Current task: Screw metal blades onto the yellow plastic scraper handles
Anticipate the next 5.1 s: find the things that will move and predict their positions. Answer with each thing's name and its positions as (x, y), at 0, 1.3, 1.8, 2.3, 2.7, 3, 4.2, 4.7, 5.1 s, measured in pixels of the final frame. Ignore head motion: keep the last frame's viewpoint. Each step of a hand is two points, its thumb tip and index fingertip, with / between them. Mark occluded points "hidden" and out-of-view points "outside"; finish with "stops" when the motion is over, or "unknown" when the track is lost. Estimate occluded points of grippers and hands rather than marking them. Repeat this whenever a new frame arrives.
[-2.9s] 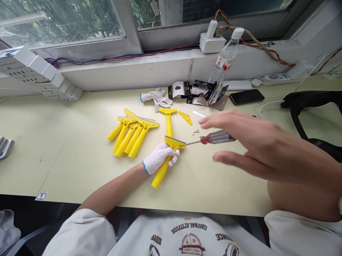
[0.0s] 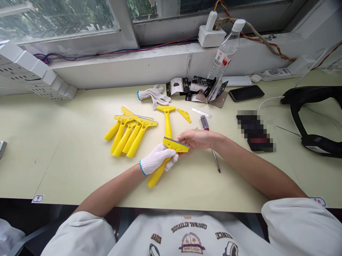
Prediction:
thin metal blade: (177, 142) (176, 143) (176, 143) (176, 143) (176, 143) (176, 143) (169, 139) (170, 139) (176, 140)
yellow plastic clamp plate: (176, 146) (175, 147) (175, 147) (175, 147) (175, 147) (175, 147) (168, 142) (168, 142) (175, 144)
left hand: (176, 152)/(179, 154) (177, 152)/(173, 163) (177, 153)/(173, 163) (177, 153)/(173, 163) (178, 153)/(173, 163) (177, 153)/(173, 163) (178, 152)/(175, 161) (178, 150)/(172, 162) (175, 153)/(174, 160)
right hand: (176, 140)/(174, 147) (198, 129)/(193, 129) (197, 124)/(189, 125) (197, 128)/(190, 127) (198, 128)/(191, 127) (194, 127)/(190, 126) (184, 146)/(177, 148) (182, 146)/(179, 152) (202, 132)/(203, 132)

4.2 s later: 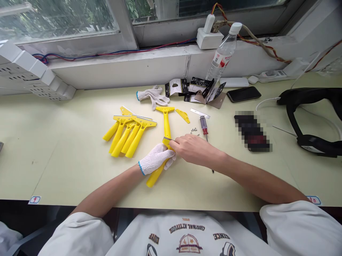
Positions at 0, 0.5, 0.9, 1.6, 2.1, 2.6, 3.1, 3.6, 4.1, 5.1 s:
yellow plastic scraper handle: (163, 162) (163, 162) (163, 161) (163, 161) (163, 163) (163, 163) (162, 163) (163, 164) (161, 163) (172, 154)
thin metal blade: (168, 139) (169, 139) (174, 140) (175, 142) (178, 146) (177, 145) (179, 139) (202, 111) (199, 114) (199, 114)
yellow plastic clamp plate: (167, 142) (167, 142) (173, 144) (175, 147) (176, 149) (175, 149) (176, 149) (176, 149) (175, 148) (183, 115)
left hand: (177, 152)/(173, 161) (176, 150)/(171, 161) (173, 153)/(173, 160) (174, 154)/(174, 161) (175, 157)/(175, 164) (176, 157)/(175, 164) (177, 156)/(176, 165) (176, 157)/(175, 165) (175, 157)/(174, 163) (177, 161)/(182, 139)
right hand: (183, 146)/(176, 148) (181, 146)/(177, 152) (200, 132)/(201, 132) (188, 136)/(190, 136) (179, 145)/(185, 148) (184, 136)/(187, 138) (182, 139)/(188, 140) (208, 109)/(206, 112) (181, 149)/(180, 148) (182, 122)/(185, 123)

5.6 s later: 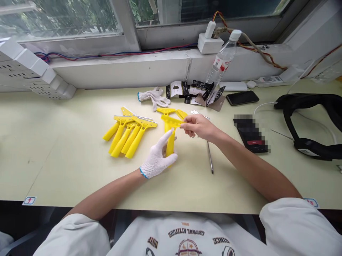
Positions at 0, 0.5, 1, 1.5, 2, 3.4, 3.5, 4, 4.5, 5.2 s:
screwdriver with purple and red handle: (208, 144) (208, 144) (208, 144) (208, 144) (208, 144) (230, 107) (224, 111) (212, 116) (208, 122) (208, 133)
yellow plastic scraper handle: (172, 135) (175, 127) (180, 120) (176, 117) (167, 124) stops
yellow scraper with metal blade: (139, 136) (139, 136) (139, 136) (141, 135) (150, 134) (167, 164) (168, 163) (167, 164) (167, 164) (169, 166)
yellow plastic scraper handle: (166, 114) (166, 114) (166, 114) (166, 114) (162, 126) (160, 123) stops
left hand: (176, 155)/(173, 134) (176, 156)/(181, 146) (168, 151)/(175, 147) (143, 135)/(145, 128) (157, 133)/(152, 129) (177, 151)/(183, 148) (176, 150)/(182, 148) (176, 151)/(182, 146) (176, 150)/(181, 149) (181, 158)/(182, 152)
right hand: (178, 127)/(185, 131) (175, 135)/(178, 138) (177, 131)/(180, 133) (174, 126)/(182, 130) (172, 131)/(170, 128) (252, 84)/(248, 86) (247, 94)/(243, 91) (226, 102)/(227, 96) (223, 111)/(224, 106) (219, 117)/(229, 125)

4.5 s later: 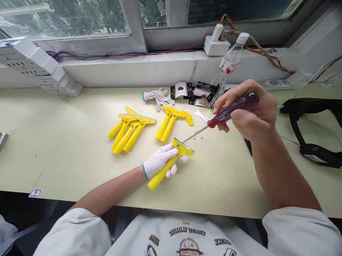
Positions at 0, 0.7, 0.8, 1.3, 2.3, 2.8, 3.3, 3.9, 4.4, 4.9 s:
screwdriver with purple and red handle: (213, 123) (214, 134) (214, 135) (215, 134) (216, 150) (213, 144) (217, 146) (213, 142) (219, 140) (216, 137)
left hand: (179, 150)/(184, 149) (184, 158)/(185, 153) (183, 157)/(184, 153) (184, 159)/(186, 154) (186, 161)/(188, 155) (185, 160)/(184, 155) stops
right hand: (229, 112)/(230, 107) (224, 118)/(235, 127) (225, 126)/(234, 131) (223, 122)/(230, 121) (231, 155)/(224, 150) (231, 147)/(224, 142) (228, 150)/(221, 134) (220, 144)/(232, 136) (231, 131)/(238, 131) (224, 132)/(234, 133)

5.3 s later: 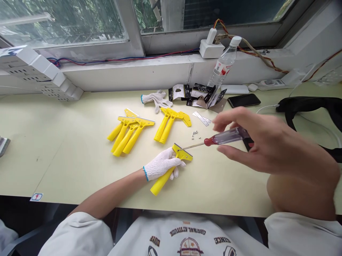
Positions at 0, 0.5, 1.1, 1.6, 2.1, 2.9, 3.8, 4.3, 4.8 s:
screwdriver with purple and red handle: (209, 142) (207, 142) (210, 141) (209, 140) (204, 137) (206, 124) (217, 136) (214, 141) (214, 141)
right hand: (221, 147)/(217, 134) (219, 147)/(216, 131) (216, 138)/(228, 136) (216, 135)/(225, 136) (222, 138)/(220, 132) (217, 110)/(219, 104) (207, 117)/(213, 111) (175, 143)/(177, 153) (181, 147)/(178, 147)

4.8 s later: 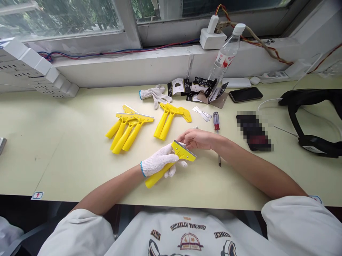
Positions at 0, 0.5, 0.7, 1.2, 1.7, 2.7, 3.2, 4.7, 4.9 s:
screwdriver with purple and red handle: (217, 133) (217, 133) (217, 133) (217, 133) (217, 133) (217, 133) (217, 133) hidden (221, 121)
left hand: (181, 157)/(185, 148) (182, 156)/(178, 155) stops
right hand: (182, 144)/(178, 143) (195, 123)/(192, 122) (196, 126)/(189, 125) (196, 126)/(190, 125) (192, 125)/(189, 125) (179, 150)/(177, 154) (181, 146)/(180, 151) unknown

